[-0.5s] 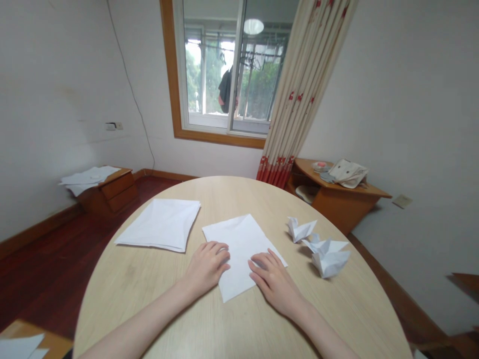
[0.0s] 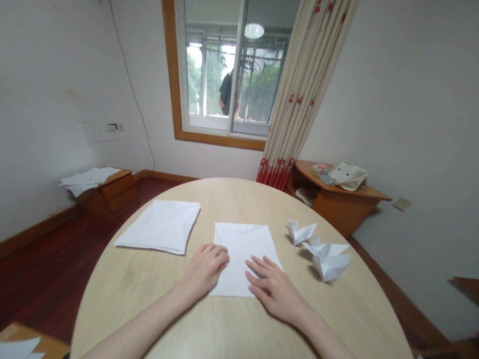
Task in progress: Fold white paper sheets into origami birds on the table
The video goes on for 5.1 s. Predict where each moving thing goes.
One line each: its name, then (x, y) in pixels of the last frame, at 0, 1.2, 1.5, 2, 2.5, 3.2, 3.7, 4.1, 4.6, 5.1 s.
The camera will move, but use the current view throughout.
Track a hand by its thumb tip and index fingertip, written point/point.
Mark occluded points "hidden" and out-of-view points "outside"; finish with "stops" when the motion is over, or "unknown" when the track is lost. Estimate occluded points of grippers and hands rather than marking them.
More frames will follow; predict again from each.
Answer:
white origami paper sheet: (244, 256) (248, 252) (249, 251) (250, 249) (249, 251) (248, 252) (246, 254) (244, 254) (243, 255) (240, 256)
left hand: (225, 262)/(228, 262) (241, 288)/(233, 282) (233, 274)/(227, 276) (231, 268)/(229, 270) (237, 280)/(232, 282) (235, 275)/(234, 274) (235, 274)/(231, 275) (237, 281)/(243, 274) (236, 284)/(244, 281) (241, 292)/(248, 279)
right hand: (251, 287)/(241, 278) (247, 308)/(242, 269) (255, 299)/(244, 270) (263, 282)/(250, 278) (263, 267)/(262, 276) (270, 260)/(272, 269) (272, 252)/(280, 266) (273, 252)/(272, 258) (265, 262)/(261, 245) (257, 268)/(260, 242)

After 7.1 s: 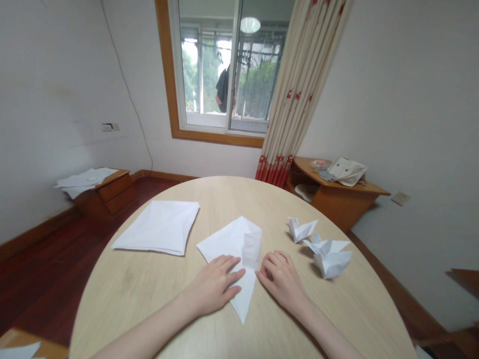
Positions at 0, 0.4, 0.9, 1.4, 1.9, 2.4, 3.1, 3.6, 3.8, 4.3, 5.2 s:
white origami paper sheet: (239, 256) (240, 256) (240, 256) (239, 256) (240, 256) (239, 256) (238, 255) (240, 254) (239, 253) (238, 251) (235, 248)
left hand: (239, 288)/(247, 272) (236, 286)/(247, 273) (237, 287)/(246, 273) (237, 286)/(247, 273) (237, 287)/(247, 273) (239, 281)/(242, 274) (240, 304)/(246, 274) (244, 316)/(250, 278) (241, 293)/(246, 276) (243, 280)/(240, 272) (219, 245)/(219, 246)
right hand: (259, 267)/(264, 278) (257, 277)/(260, 286) (254, 294)/(256, 300) (250, 314)/(255, 318) (247, 321)/(254, 324) (247, 288)/(253, 295) (269, 265)/(251, 256) (267, 260)/(264, 265) (265, 258)/(264, 266) (259, 262)/(266, 270) (258, 274)/(269, 276)

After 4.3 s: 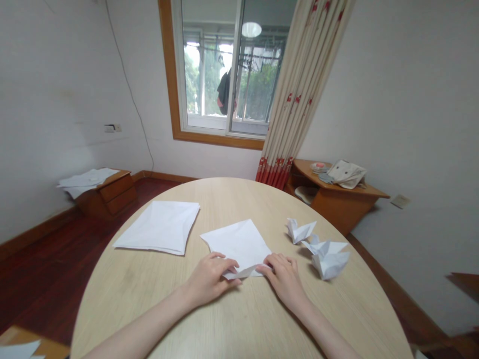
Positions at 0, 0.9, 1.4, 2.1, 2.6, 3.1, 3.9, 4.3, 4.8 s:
left hand: (241, 280)/(239, 272) (218, 245)/(219, 246) (221, 248)/(219, 244) (226, 257)/(217, 233) (227, 262)/(218, 228) (227, 263)/(223, 230) (227, 264)/(217, 229) (230, 267)/(223, 231) (228, 271)/(224, 232)
right hand: (258, 262)/(264, 270) (257, 274)/(268, 276) (252, 291)/(263, 290) (252, 278)/(256, 287) (248, 280)/(250, 291) (247, 286)/(240, 278) (247, 290)/(235, 276) (247, 293)/(235, 279) (247, 291)/(233, 283)

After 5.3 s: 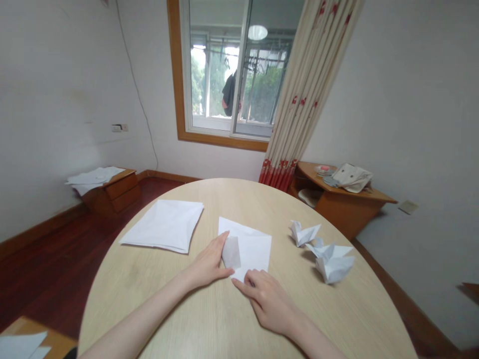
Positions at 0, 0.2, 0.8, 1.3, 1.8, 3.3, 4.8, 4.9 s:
right hand: (251, 294)/(232, 282) (249, 293)/(230, 281) (265, 301)/(237, 298) (279, 313)/(247, 314) (262, 300)/(256, 322) (258, 276)/(246, 264) (257, 281)/(245, 271) (257, 284)/(245, 272)

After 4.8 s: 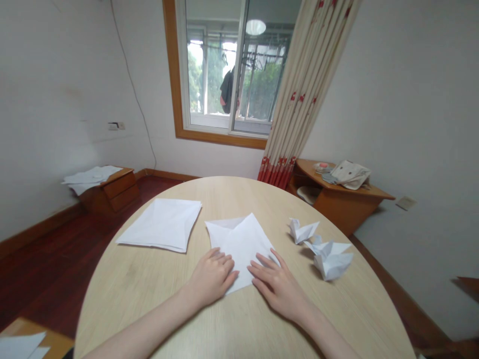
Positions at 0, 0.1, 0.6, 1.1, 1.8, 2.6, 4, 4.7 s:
left hand: (237, 271)/(233, 271) (237, 272)/(233, 269) (244, 290)/(237, 264) (243, 284)/(237, 278) (224, 272)/(233, 274) (232, 272)/(233, 275) (237, 273)/(241, 270) (234, 275)/(246, 274)
right hand: (255, 279)/(244, 270) (255, 282)/(243, 271) (256, 285)/(244, 270) (252, 286)/(245, 269) (266, 274)/(256, 275) (262, 276)/(262, 280) (262, 266)/(258, 244) (262, 265)/(263, 241)

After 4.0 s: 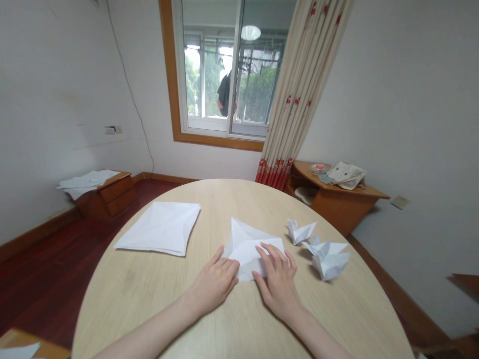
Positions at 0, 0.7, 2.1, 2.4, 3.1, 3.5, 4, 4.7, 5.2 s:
white origami paper sheet: (250, 252) (245, 256) (242, 256) stops
left hand: (237, 276)/(240, 272) (233, 278)/(245, 277) (243, 295)/(248, 271) (243, 296)/(248, 272) (244, 293)/(247, 271) (241, 287)/(246, 272) stops
right hand: (260, 268)/(256, 246) (261, 267)/(262, 243) (258, 264)/(268, 240) (257, 264)/(267, 240) (260, 263)/(261, 248) (259, 266)/(264, 277) (257, 277)/(261, 285) (253, 300)/(258, 307) (250, 314)/(256, 318)

